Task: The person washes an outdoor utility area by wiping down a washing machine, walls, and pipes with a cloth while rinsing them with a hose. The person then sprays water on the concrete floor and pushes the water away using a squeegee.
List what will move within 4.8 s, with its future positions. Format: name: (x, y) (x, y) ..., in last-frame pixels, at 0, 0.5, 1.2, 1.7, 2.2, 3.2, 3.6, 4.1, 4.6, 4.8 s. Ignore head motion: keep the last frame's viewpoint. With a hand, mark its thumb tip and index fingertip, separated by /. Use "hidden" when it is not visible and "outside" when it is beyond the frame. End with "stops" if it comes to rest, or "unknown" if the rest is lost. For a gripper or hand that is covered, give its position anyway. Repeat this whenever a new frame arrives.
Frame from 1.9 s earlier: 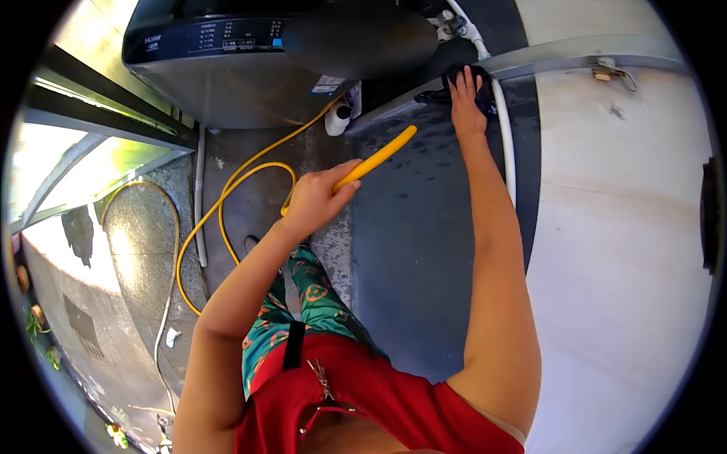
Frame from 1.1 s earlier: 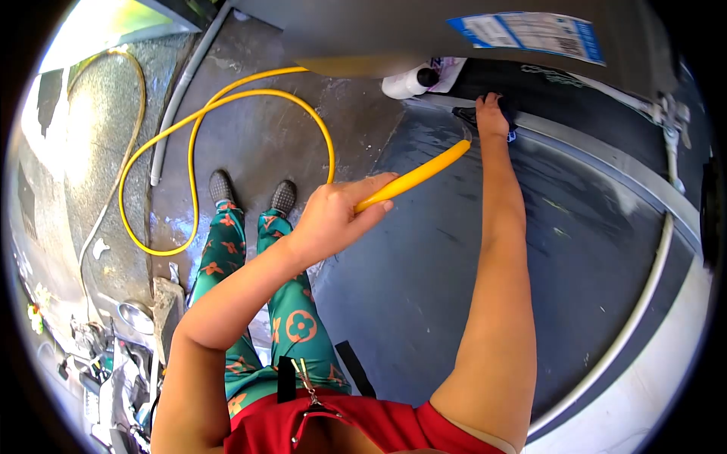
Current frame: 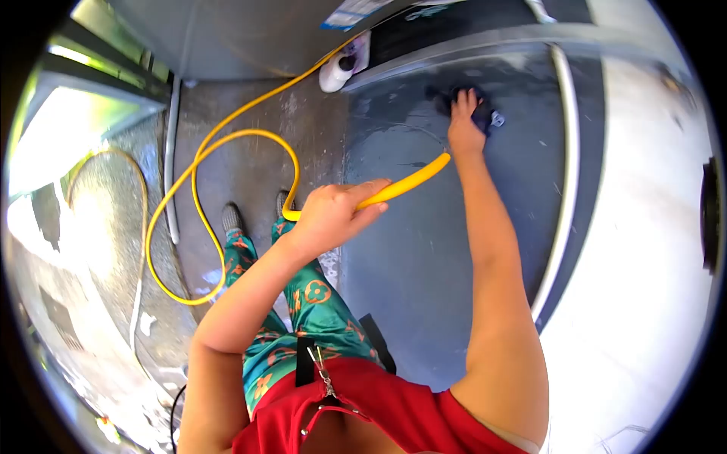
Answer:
yellow garden hose: (395, 190) (524, 283) (530, 254) (556, 255) (496, 309) (462, 270) (486, 272) (480, 349) (440, 401) (461, 409)
dark cleaning cloth: (469, 107) (483, 241) (473, 241) (534, 224) (594, 205) (580, 183) (573, 159) (551, 307) (495, 398) (516, 370)
left hand: (380, 206)/(384, 183) (502, 301)/(518, 271) (517, 273)/(516, 250) (556, 263)/(569, 233) (590, 236)/(589, 223) (565, 193)/(553, 183) (580, 200)/(565, 191) (544, 316)/(537, 308) (507, 378)/(501, 370) (506, 392)/(503, 384)
right hand: (455, 118)/(456, 101) (467, 248)/(470, 231) (470, 249)/(475, 234) (517, 223)/(525, 207) (585, 200)/(595, 183) (569, 188)/(579, 170) (563, 153)/(575, 134) (538, 308)/(563, 292) (487, 395)/(506, 389) (513, 363)/(526, 356)

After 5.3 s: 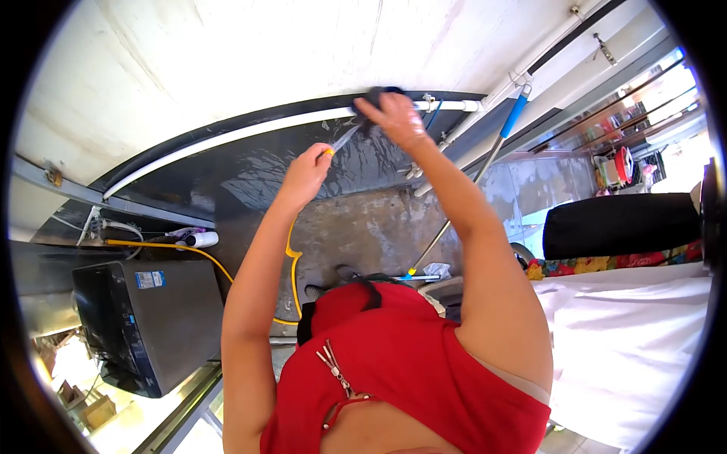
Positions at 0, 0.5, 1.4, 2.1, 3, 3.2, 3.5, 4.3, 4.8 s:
yellow garden hose: (290, 244) (267, 246) (165, 293) (186, 285) (303, 248) (303, 292) (187, 289) (214, 276) (195, 297)
dark cleaning cloth: (381, 104) (333, 113) (134, 180) (157, 167) (455, 110) (459, 110) (425, 118) (171, 215) (133, 283)
left hand: (329, 154)/(333, 153) (279, 165)/(283, 164) (133, 247)/(138, 242) (161, 224)/(165, 218) (352, 158)/(354, 156) (371, 154)/(373, 153) (365, 144)/(364, 141) (145, 237)/(156, 232) (125, 273)/(134, 275)
right hand: (383, 115)/(360, 102) (334, 120)/(311, 106) (125, 189)/(115, 183) (149, 176)/(137, 171) (466, 116)/(458, 85) (458, 118)/(451, 91) (418, 131)/(426, 101) (161, 213)/(151, 183) (124, 293)/(115, 277)

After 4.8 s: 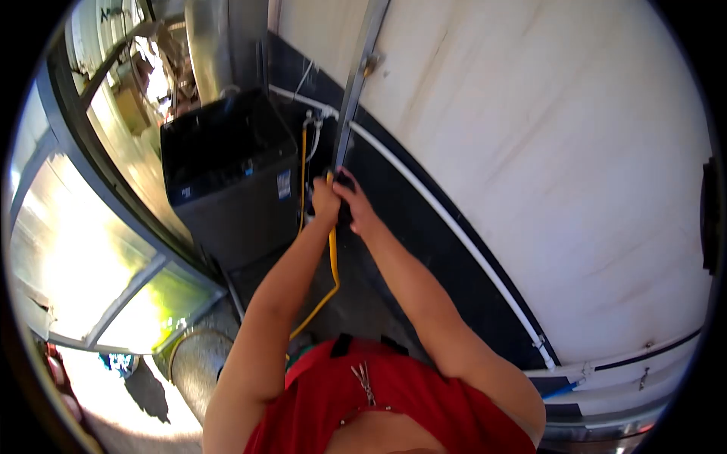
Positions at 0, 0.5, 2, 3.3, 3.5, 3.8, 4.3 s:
yellow garden hose: (333, 253) (305, 244) (356, 234) hidden hidden hidden (399, 233)
dark cleaning cloth: (344, 193) (365, 160) (547, 296) hidden hidden hidden hidden
left hand: (332, 176)/(326, 183) (306, 172)/(304, 172) (411, 190)/(414, 194) unknown
right hand: (335, 185)/(337, 170) (366, 139)/(366, 142) (557, 281)/(561, 285) unknown

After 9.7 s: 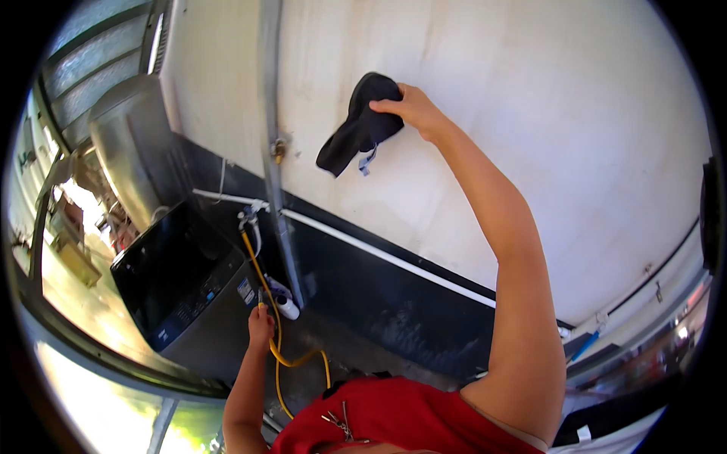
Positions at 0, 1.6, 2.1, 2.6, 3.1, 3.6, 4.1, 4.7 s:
yellow garden hose: (279, 358) hidden hidden (415, 333) (411, 333) (404, 333) stops
dark cleaning cloth: (366, 117) hidden hidden hidden hidden (702, 258) (668, 284) (671, 284)

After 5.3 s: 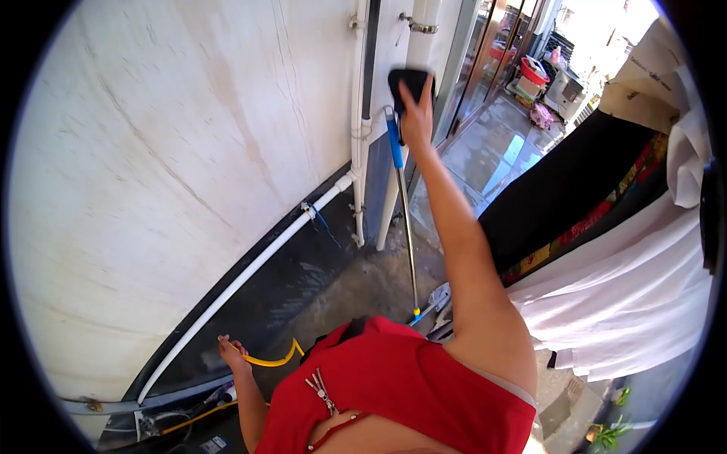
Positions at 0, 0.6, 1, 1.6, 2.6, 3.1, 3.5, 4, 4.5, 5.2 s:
yellow garden hose: (267, 363) (271, 368) (272, 364) (274, 370) (276, 377) (276, 377) (276, 373) (276, 368) (286, 374) (289, 392)
dark cleaning cloth: (410, 87) (411, 88) (402, 71) (407, 38) (357, 3) outside outside (372, 34) (360, 99) (312, 224)
left hand: (224, 336)/(227, 335) (223, 345)/(230, 343) (227, 346)/(232, 343) (228, 354)/(233, 352) (231, 363)/(235, 361) (227, 366)/(232, 365) unknown
right hand: (412, 106)/(400, 83) (410, 104)/(402, 84) (398, 95)/(399, 90) (404, 51)/(411, 38) (370, 22)/outside unknown

